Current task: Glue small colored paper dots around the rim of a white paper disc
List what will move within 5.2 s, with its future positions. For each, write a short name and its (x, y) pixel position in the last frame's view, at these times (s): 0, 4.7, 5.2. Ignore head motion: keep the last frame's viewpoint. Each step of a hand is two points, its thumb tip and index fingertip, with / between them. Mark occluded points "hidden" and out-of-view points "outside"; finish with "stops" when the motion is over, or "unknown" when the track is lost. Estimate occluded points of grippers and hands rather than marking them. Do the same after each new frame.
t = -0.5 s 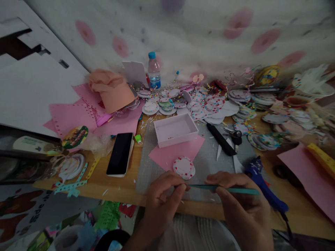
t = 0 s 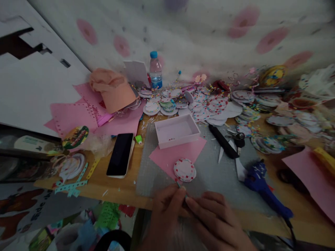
teal tweezers: (182, 192) (187, 203) (210, 166)
left hand: (184, 187)/(190, 207) (182, 174)/(180, 189) (180, 165)/(184, 183)

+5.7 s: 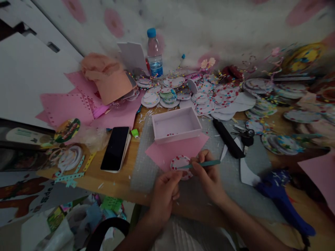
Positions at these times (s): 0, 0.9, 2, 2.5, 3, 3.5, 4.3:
teal tweezers: (200, 165) (197, 166) (197, 166) (197, 166) (204, 160) (206, 154) (196, 156)
left hand: (183, 171)/(186, 176) (182, 171)/(186, 180) (183, 171)/(187, 179) (183, 172)/(186, 179) (182, 170)/(184, 179) (178, 167)/(176, 177) (178, 170)/(181, 179)
right hand: (194, 160)/(202, 165) (190, 161)/(198, 166) (190, 163)/(198, 167) (190, 163)/(199, 167) (198, 158)/(206, 161) (201, 151)/(199, 149) (185, 159)/(185, 155)

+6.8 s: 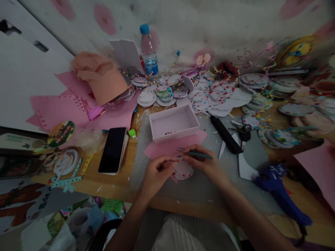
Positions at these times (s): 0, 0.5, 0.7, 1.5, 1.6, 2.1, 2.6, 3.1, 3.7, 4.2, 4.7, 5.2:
teal tweezers: (195, 153) (195, 155) (196, 157) (197, 158) (198, 158) (198, 159) (199, 158) (199, 159) (198, 157) (219, 140) (232, 156) (175, 144)
left hand: (175, 164)/(176, 161) (176, 161)/(175, 162) (177, 162)/(177, 165) (174, 164)/(174, 169) (173, 164)/(174, 171) (173, 163)/(175, 169) (173, 163)/(176, 164) (174, 163)/(175, 169) (176, 165)/(177, 164) (163, 144)/(163, 135) (159, 150)/(165, 147) (161, 152)/(167, 149)
right hand: (184, 156)/(185, 153) (184, 158)/(185, 155) (184, 158)/(186, 157) (185, 158)/(187, 157) (185, 158)/(187, 158) (185, 158)/(187, 158) (185, 158)/(188, 157) (186, 159)/(188, 158) (189, 156)/(187, 153) (231, 137)/(219, 132) (212, 147)/(218, 144) (172, 144)/(170, 142)

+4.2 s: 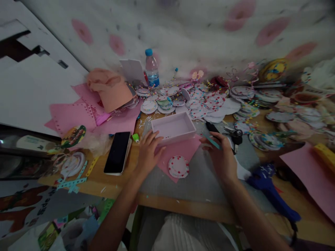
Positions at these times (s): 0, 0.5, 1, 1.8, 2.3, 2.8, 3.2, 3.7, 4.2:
teal tweezers: (213, 142) (222, 153) (175, 145) (189, 141) (200, 170) (199, 181) (208, 190) (202, 192) (181, 189)
shallow white box: (173, 128) (175, 133) (175, 132) (171, 129) (165, 128) stops
left hand: (164, 146)/(164, 138) (160, 151)/(166, 149) (163, 153)/(168, 151) (159, 148)/(165, 145) (170, 166)/(173, 160) (171, 178)/(176, 180) (166, 173)/(171, 178) (172, 175)/(176, 180) (179, 177)/(180, 193)
right hand: (223, 138)/(212, 135) (206, 146)/(211, 144) (172, 145)/(171, 144) (179, 139)/(189, 138) (188, 164)/(199, 167) (191, 176)/(198, 177) (198, 182)/(207, 185) (192, 182)/(199, 188) (184, 200)/(178, 205)

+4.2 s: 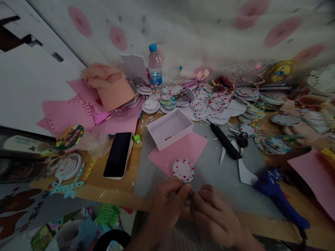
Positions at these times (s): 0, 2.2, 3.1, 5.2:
teal tweezers: (191, 197) (178, 173) (179, 174) (173, 195)
blue hot glue gun: (275, 194) (221, 181) (221, 184) (273, 183)
left hand: (189, 184)/(189, 202) (180, 177)/(173, 188) (181, 178)/(171, 187) (177, 178)/(176, 192)
right hand: (194, 210)/(189, 216) (211, 186)/(210, 190) (208, 184)/(206, 175) (277, 192)/(286, 185)

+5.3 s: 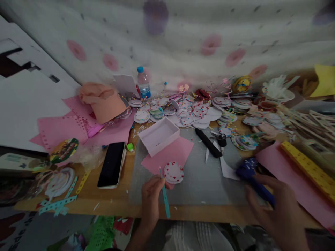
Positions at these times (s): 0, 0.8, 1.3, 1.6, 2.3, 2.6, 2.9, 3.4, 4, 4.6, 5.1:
teal tweezers: (165, 194) (197, 170) (196, 165) (192, 165) (192, 166) (192, 166) (191, 167) (190, 168) (189, 169) (191, 167) (189, 169)
left hand: (165, 178)/(169, 190) (161, 166)/(168, 173) (173, 172)/(175, 160) (175, 172)/(176, 160) (176, 169)/(177, 162) (177, 169)/(177, 161) (177, 171)/(177, 163) (176, 172)/(177, 164) (174, 172)/(178, 165) (176, 173)/(178, 165) (172, 180)/(174, 162)
right hand: (242, 188)/(248, 178) (191, 160)/(196, 164) (188, 159)/(195, 164) (186, 160)/(194, 165) (185, 161)/(193, 166) (185, 161)/(192, 167) (184, 162)/(191, 168) (183, 163)/(190, 169) (182, 164)/(190, 169) (185, 163)/(193, 167) (182, 166)/(189, 169)

